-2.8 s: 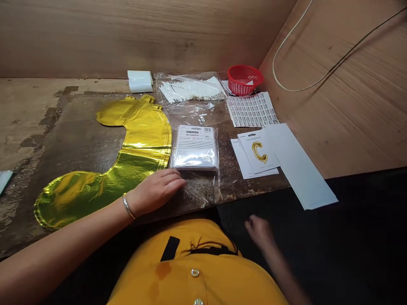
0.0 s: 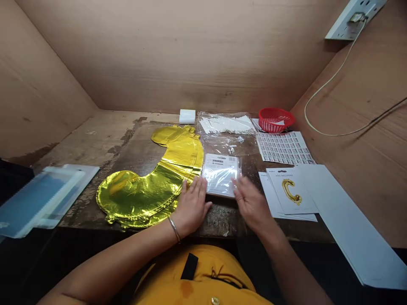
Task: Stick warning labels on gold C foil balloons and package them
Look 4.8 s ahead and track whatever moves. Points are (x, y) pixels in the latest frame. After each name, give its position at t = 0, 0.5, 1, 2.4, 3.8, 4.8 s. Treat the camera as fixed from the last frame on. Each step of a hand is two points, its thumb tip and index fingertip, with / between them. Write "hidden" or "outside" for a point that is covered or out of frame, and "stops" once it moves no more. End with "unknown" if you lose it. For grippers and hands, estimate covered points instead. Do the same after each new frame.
stack of packaged balloons in clear bag: (221, 175) (226, 183) (229, 185) stops
strip of yellow labels: (187, 116) (187, 116) (188, 115) (187, 126) stops
left hand: (210, 200)/(206, 181) (182, 194)/(178, 175) (185, 110)/(182, 109) (189, 121)/(190, 123) (187, 116)/(189, 119) (186, 118)/(188, 121)
right hand: (238, 191)/(234, 177) (239, 200)/(236, 188) (225, 135)/(222, 133) (187, 122)/(186, 121) (187, 121)/(187, 124) (188, 123)/(186, 120)

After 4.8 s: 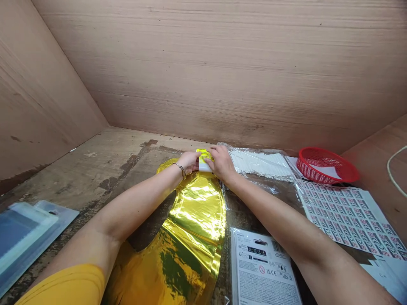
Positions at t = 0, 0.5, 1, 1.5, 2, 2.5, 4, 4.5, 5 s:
stack of packaged balloons in clear bag: (263, 271) (263, 271) (263, 271) (260, 277) (262, 280) (261, 281) (272, 304) stops
strip of yellow labels: (205, 160) (203, 159) (212, 162) (212, 162) (212, 162) (212, 162) (210, 155) (212, 154) (222, 139)
single yellow barcode label: hidden hidden (300, 235) outside outside outside outside stops
right hand: (206, 158)/(204, 154) (205, 157)/(203, 162) (312, 236)/(312, 239) outside outside (275, 299)/outside outside outside outside

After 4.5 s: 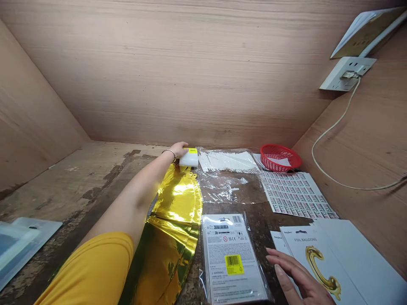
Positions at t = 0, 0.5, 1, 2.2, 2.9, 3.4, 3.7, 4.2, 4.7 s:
strip of yellow labels: (189, 157) (193, 143) (210, 246) outside outside outside outside outside outside
white label backing paper: hidden hidden (245, 252) hidden outside outside outside outside outside
left hand: (189, 149)/(187, 146) (197, 148)/(196, 144) (232, 239)/(232, 233) outside outside outside outside outside outside
right hand: (277, 268)/(266, 259) (281, 267)/(272, 257) (245, 239)/(239, 226) outside outside outside outside outside outside

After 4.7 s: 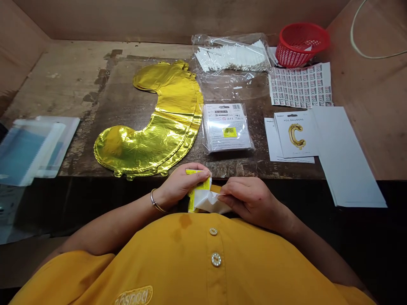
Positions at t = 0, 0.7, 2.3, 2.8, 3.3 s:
strip of yellow labels: (199, 186) (211, 184) (302, 44) (300, 47) (300, 47)
white label backing paper: (215, 202) (251, 206) hidden hidden (213, 141)
left hand: (214, 174)/(207, 178) (226, 193)/(221, 163) unknown
right hand: (223, 195)/(225, 201) (231, 175)/(227, 174) (314, 7)/(315, 13) outside (205, 161)/(200, 144)

